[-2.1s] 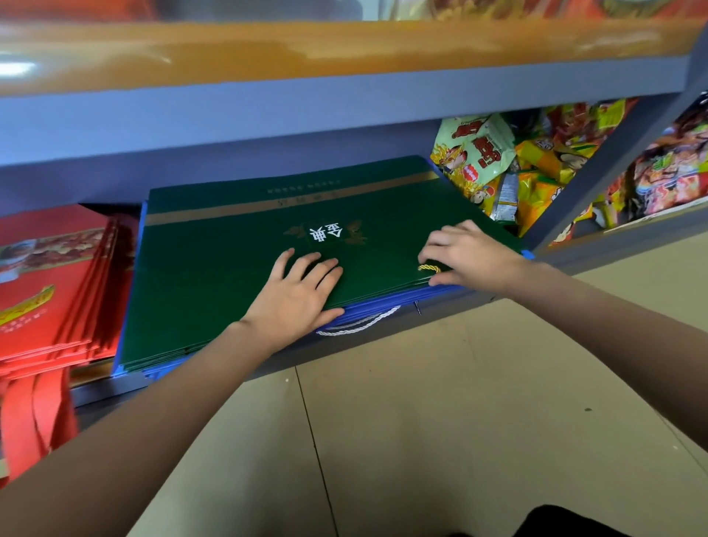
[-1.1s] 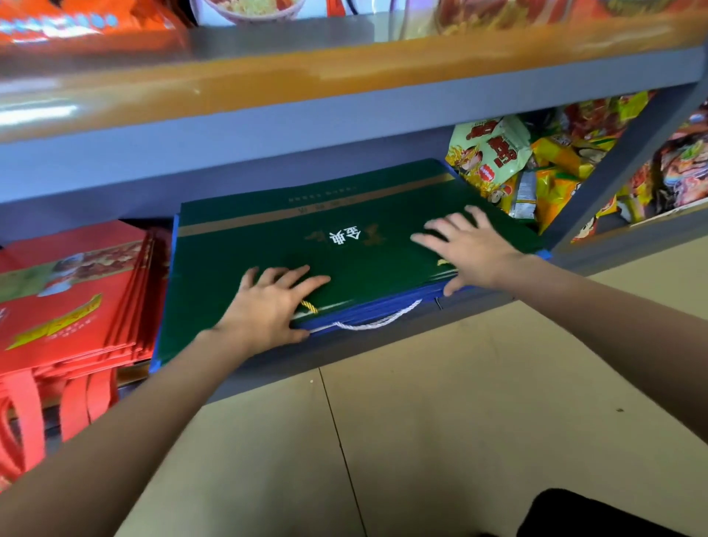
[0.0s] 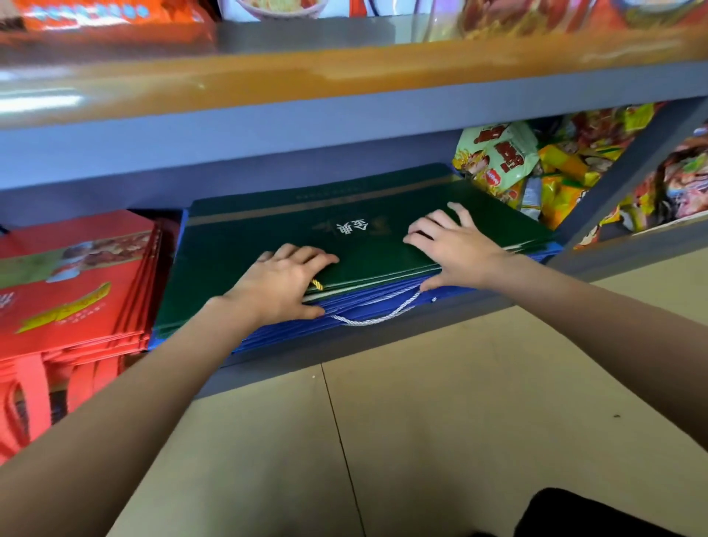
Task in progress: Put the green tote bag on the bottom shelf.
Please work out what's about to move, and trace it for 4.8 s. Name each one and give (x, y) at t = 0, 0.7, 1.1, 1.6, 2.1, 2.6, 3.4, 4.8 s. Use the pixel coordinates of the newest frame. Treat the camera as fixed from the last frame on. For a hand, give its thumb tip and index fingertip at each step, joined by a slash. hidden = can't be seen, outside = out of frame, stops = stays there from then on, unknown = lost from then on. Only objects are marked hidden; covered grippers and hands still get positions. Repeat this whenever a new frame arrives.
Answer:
stack of green tote bags: (343, 236) (338, 191) (339, 215) (343, 224) (343, 249) (342, 245) (351, 200) (341, 248)
stack of blue tote bags: (365, 303) (378, 219) (357, 250) (367, 277) (375, 315) (371, 315) (372, 235) (380, 313)
left hand: (328, 306)/(339, 246) (318, 224)/(318, 185) (324, 250)/(327, 210) (322, 277)/(325, 234) (333, 341)/(330, 274) (326, 335)/(334, 264) (295, 252)/(304, 209) (303, 322)/(350, 287)
right hand: (416, 286)/(402, 234) (426, 337)/(399, 302) (382, 261)/(385, 265) (410, 296)/(407, 302) (432, 297)/(419, 244) (432, 304)/(410, 234) (433, 243)/(435, 194) (472, 315)/(429, 285)

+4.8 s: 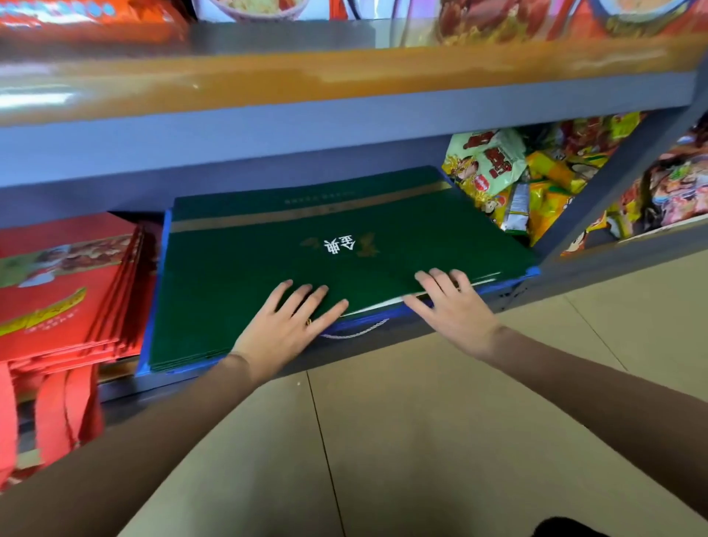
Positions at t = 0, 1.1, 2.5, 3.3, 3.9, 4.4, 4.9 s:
stack of green tote bags: (326, 252) (318, 188) (324, 221) (327, 253) (327, 249) (329, 250) (334, 249)
stack of blue tote bags: (365, 319) (358, 210) (354, 264) (369, 316) (385, 313) (403, 306) (403, 306)
left hand: (286, 328)/(334, 293) (286, 221)/(282, 182) (303, 260)/(309, 216) (280, 340)/(332, 291) (359, 316)/(353, 260) (410, 296)/(397, 258) (446, 283)/(439, 276)
right hand: (458, 321)/(415, 290) (329, 283)/(342, 260) (419, 277)/(426, 222) (428, 324)/(423, 272) (475, 283)/(466, 238) (525, 251)/(527, 228) (509, 273)/(523, 244)

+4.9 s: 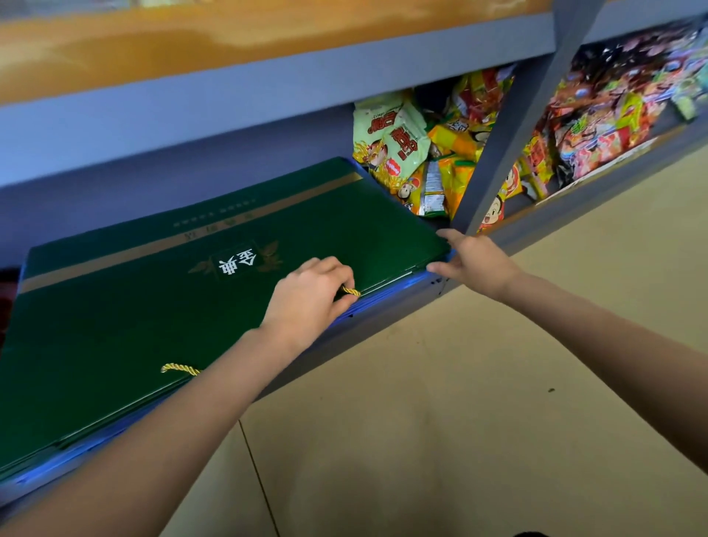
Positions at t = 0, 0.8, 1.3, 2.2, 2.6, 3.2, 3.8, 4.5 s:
left hand: (355, 290)/(348, 283) (205, 383)/(209, 340) (151, 325)/(141, 300) (288, 322)/(287, 277) (300, 336)/(305, 272) (316, 325)/(311, 299) (269, 343)/(231, 262) (264, 291)/(250, 265)
right hand: (426, 263)/(437, 227) (336, 265)/(346, 280) (317, 272)/(314, 265) (407, 251)/(414, 229) (413, 268)/(421, 241) (440, 262)/(454, 237) (309, 315)/(307, 305) (437, 235)/(434, 222)

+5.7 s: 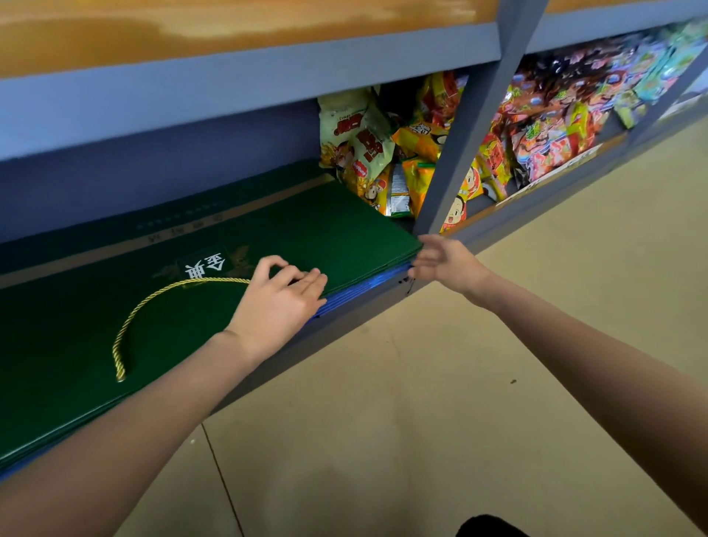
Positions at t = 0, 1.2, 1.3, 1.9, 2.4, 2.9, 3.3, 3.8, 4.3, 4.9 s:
stack of green tote bags: (194, 282) (142, 294) (130, 292) (119, 296) (44, 317) (99, 303) (130, 293) (135, 293) (145, 290) (162, 286)
stack of blue tote bags: (337, 299) (197, 373) (179, 376) (82, 433) (41, 429) (6, 469) (38, 452) (45, 449) (34, 454) (157, 392)
left hand: (315, 293)/(310, 280) outside outside outside outside outside outside outside outside (28, 455)/(25, 365)
right hand: (407, 275)/(417, 239) (110, 420)/(66, 349) (102, 411)/(55, 356) (93, 427)/(55, 362) outside (40, 441)/(26, 352) (79, 425)/(69, 336) (117, 423)/(37, 341) (94, 426)/(81, 326) (222, 262)/(218, 247)

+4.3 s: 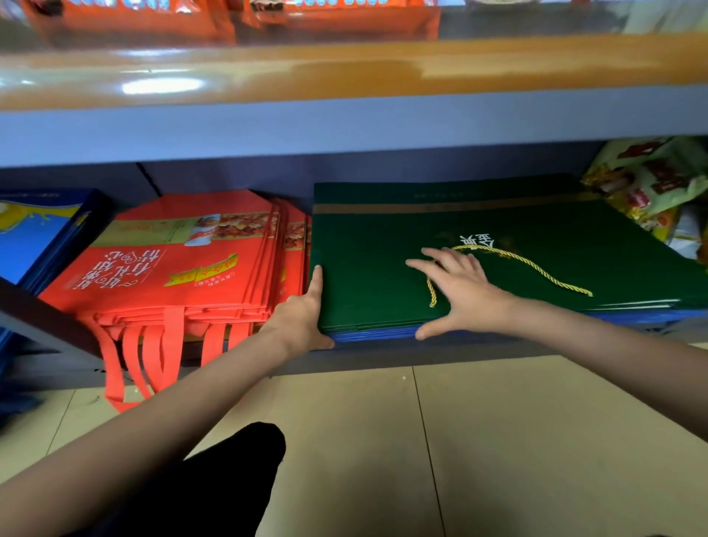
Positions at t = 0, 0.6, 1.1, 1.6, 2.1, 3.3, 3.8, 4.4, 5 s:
stack of green tote bags: (470, 249) (481, 251) (501, 252) (507, 254) (502, 248) (487, 249) stops
stack of blue tote bags: (404, 332) (481, 328) stops
left hand: (331, 340)/(316, 259) (375, 331)/(369, 271) (418, 332)/(425, 273) (427, 233)/(433, 219) (415, 230)/(455, 208) (397, 262)/(450, 266) (411, 260)/(448, 257) (461, 305)/(450, 298) (455, 290)/(450, 294)
right hand: (411, 332)/(406, 259) (526, 247)/(527, 234) (607, 259)/(587, 242) (546, 287)/(530, 282) (554, 251)/(546, 254) (606, 304)/(603, 283) (617, 296)/(610, 284) (609, 306)/(599, 276) (621, 301)/(621, 291)

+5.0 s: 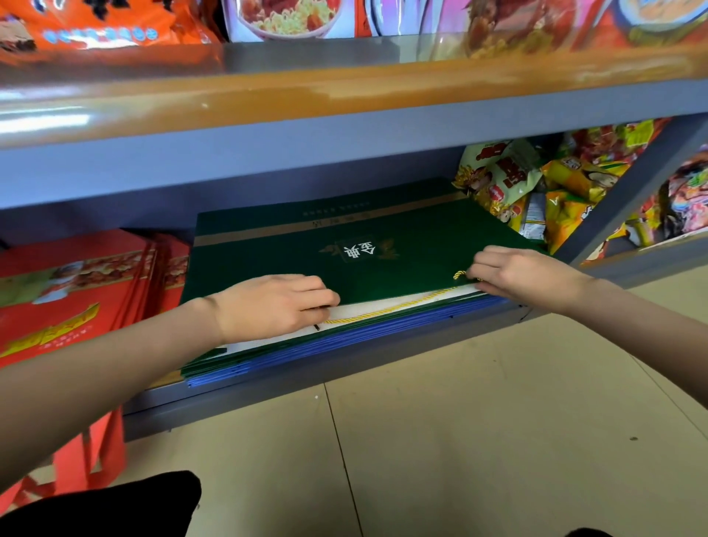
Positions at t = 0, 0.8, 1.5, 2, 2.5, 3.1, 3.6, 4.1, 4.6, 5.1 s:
stack of green tote bags: (352, 260) (350, 259) (353, 261) (356, 256) (372, 251) (361, 259) (368, 253) (366, 255) (360, 259) (354, 257)
stack of blue tote bags: (376, 333) (376, 333) (376, 333) (376, 333) (389, 330) (375, 333) (457, 310) (500, 297) (498, 299) (361, 330)
left hand: (320, 305)/(324, 309) (311, 309)/(334, 291) (327, 342)/(357, 310) (367, 333)/(382, 304) (330, 348)/(318, 254) (296, 362)/(297, 287) (453, 326)/(452, 250) (492, 303)/(492, 244) (486, 302)/(485, 248) (483, 308)/(484, 249)
right hand: (479, 288)/(476, 279) (492, 283)/(452, 263) (462, 307)/(451, 257) (471, 294)/(448, 270) (447, 319)/(415, 246) (438, 324)/(399, 259) (582, 286)/(552, 243) (531, 305)/(548, 278) (533, 307)/(548, 262) (513, 309)/(515, 251)

